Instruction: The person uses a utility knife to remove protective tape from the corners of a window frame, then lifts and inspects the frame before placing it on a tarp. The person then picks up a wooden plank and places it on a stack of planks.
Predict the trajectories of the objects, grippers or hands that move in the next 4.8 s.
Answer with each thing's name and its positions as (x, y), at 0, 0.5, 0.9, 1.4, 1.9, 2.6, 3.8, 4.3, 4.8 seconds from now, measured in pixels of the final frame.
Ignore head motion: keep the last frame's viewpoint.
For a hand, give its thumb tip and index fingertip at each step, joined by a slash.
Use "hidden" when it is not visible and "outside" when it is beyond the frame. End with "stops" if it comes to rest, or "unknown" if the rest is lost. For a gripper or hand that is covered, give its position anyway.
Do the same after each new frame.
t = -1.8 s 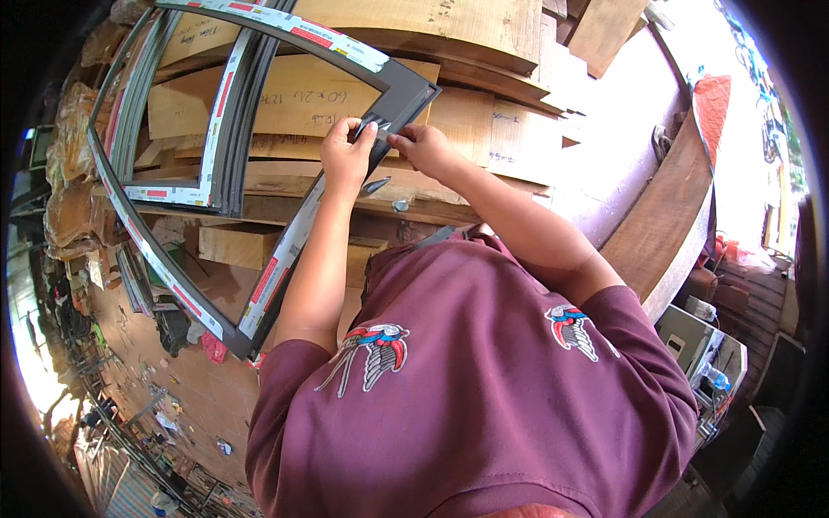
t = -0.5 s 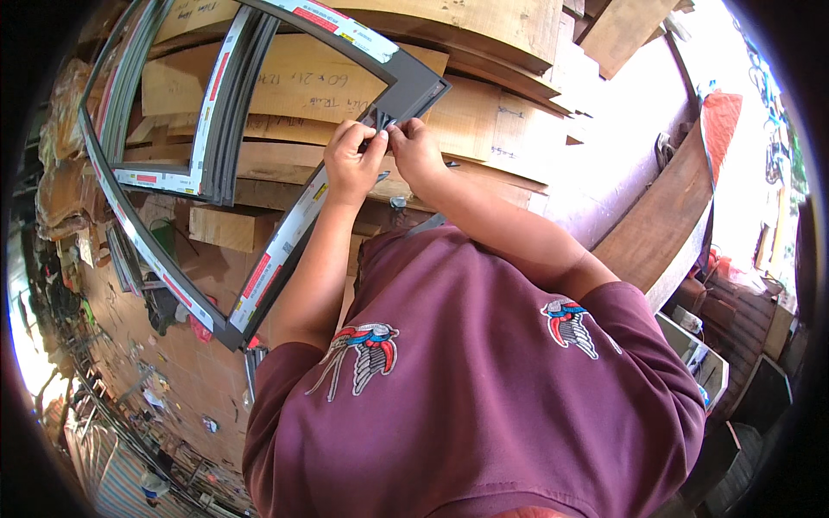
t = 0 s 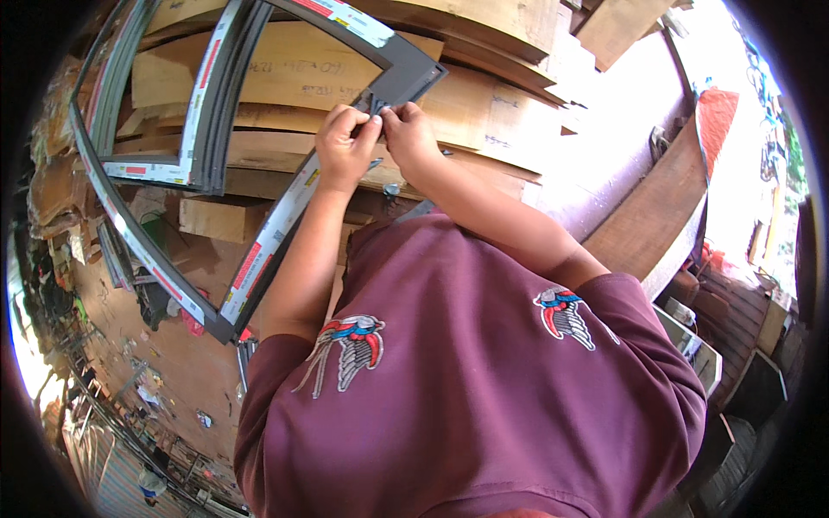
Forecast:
small metal utility knife blade: hidden hidden (398, 125) (447, 117) (483, 154) (467, 163) (458, 175) (462, 182) (457, 184)
piece of black tape: (374, 105) (375, 104) (375, 102) (341, 74) (367, 43) (431, 74) hidden hidden hidden
left hand: (375, 117)/(366, 121) (376, 114)/(365, 119) (374, 113)/(364, 119) (334, 92)/(328, 83) (364, 53)/(374, 67) (419, 80)/(436, 88) (339, 247)/(336, 247) (351, 223)/(344, 220) (417, 210)/(436, 197)
right hand: (382, 111)/(383, 120) (386, 108)/(388, 121) (395, 111)/(396, 122) (451, 126)/(449, 138) (487, 166)/(485, 175) (473, 170)/(470, 175) (461, 187)/(478, 175) (453, 189)/(459, 173) (411, 239)/(405, 233)

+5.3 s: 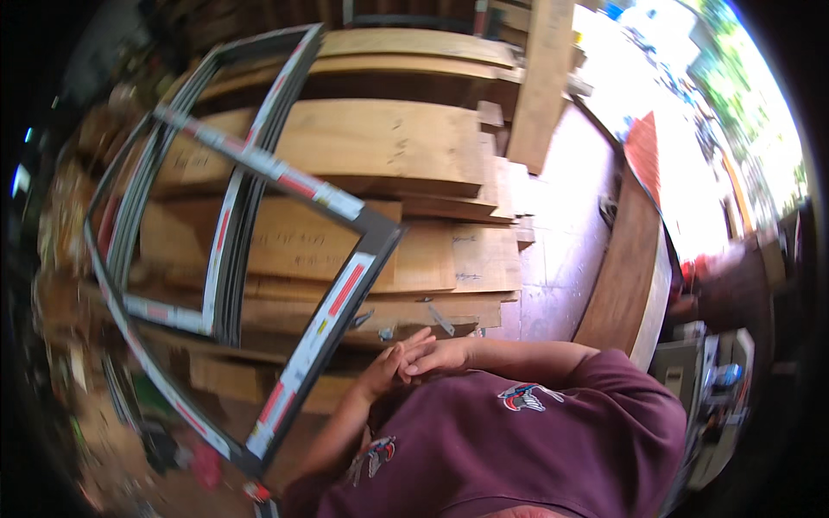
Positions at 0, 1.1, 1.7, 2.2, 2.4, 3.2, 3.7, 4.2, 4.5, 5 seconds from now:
dark aluminium window frame with labelled tape: (227, 272) (227, 272) (227, 272) (198, 269) (182, 274) (210, 277) (206, 282) (232, 292) (230, 314) (213, 308)
left hand: (396, 343)/(426, 332) (528, 364)/(534, 334) (449, 381)/(432, 372) (226, 417)/(205, 416) (214, 410)/(191, 423) (233, 430)/(217, 435) (180, 407)/(197, 417) (215, 425)/(231, 432) (211, 440)/(228, 447) (192, 455)/(207, 450)
right hand: (405, 368)/(407, 380) (537, 361)/(513, 336) (574, 308)/(547, 301) (425, 272)/(418, 268) (358, 232)/(364, 209) (375, 237)/(385, 212) (350, 232)/(368, 234) (383, 261)/(398, 272) (378, 283)/(405, 290) (395, 292)/(425, 291)

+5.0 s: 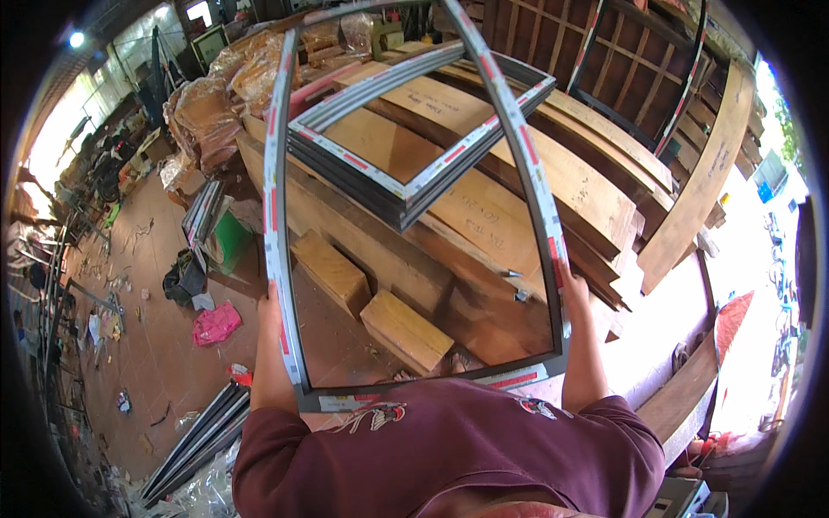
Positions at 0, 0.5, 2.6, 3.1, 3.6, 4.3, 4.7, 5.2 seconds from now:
dark aluminium window frame with labelled tape: (408, 194) (466, 149) (705, 346) (732, 350) (779, 286) (783, 264) (783, 249) (784, 240)
left hand: (269, 281)/(277, 294) (254, 258)/(260, 254) (728, 227)/(718, 209) (738, 243)/(740, 227) (748, 216)/(744, 195) (765, 217)/(762, 201) (772, 212)/(769, 198) (773, 207)/(773, 197)
right hand: (561, 260)/(565, 283) (638, 326)/(644, 316) unknown

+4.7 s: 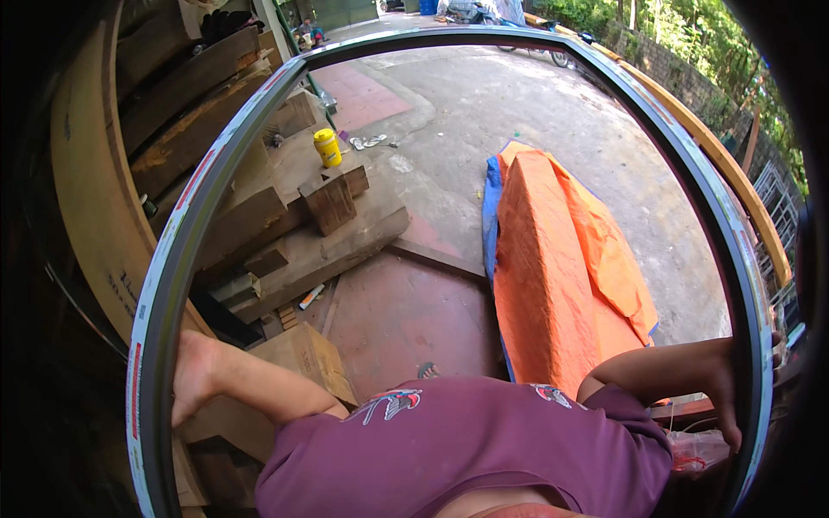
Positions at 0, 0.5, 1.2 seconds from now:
dark aluminium window frame with labelled tape: (447, 304) (440, 119) (447, 61)
left hand: (145, 442)/(102, 384) (233, 150)/(205, 129) (341, 65)/(302, 66)

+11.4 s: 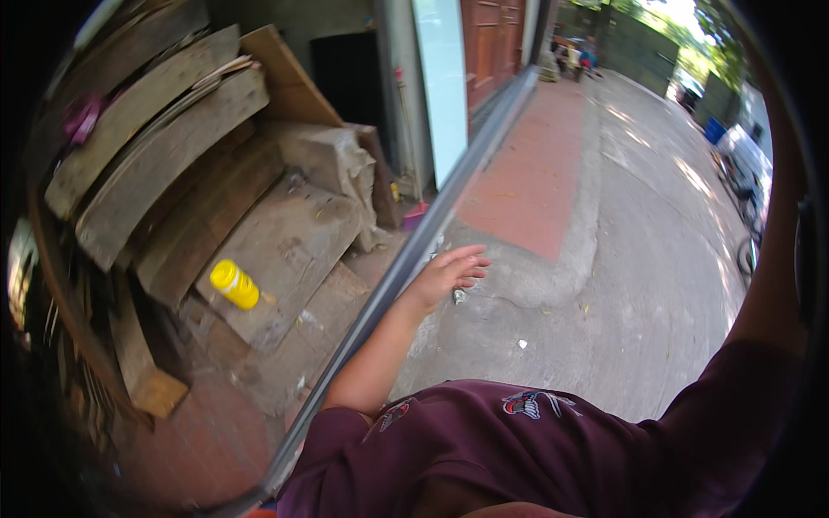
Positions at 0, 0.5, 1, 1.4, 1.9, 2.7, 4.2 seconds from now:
dark aluminium window frame with labelled tape: hidden hidden (427, 295) (478, 303) (560, 225) (675, 226) (646, 195)

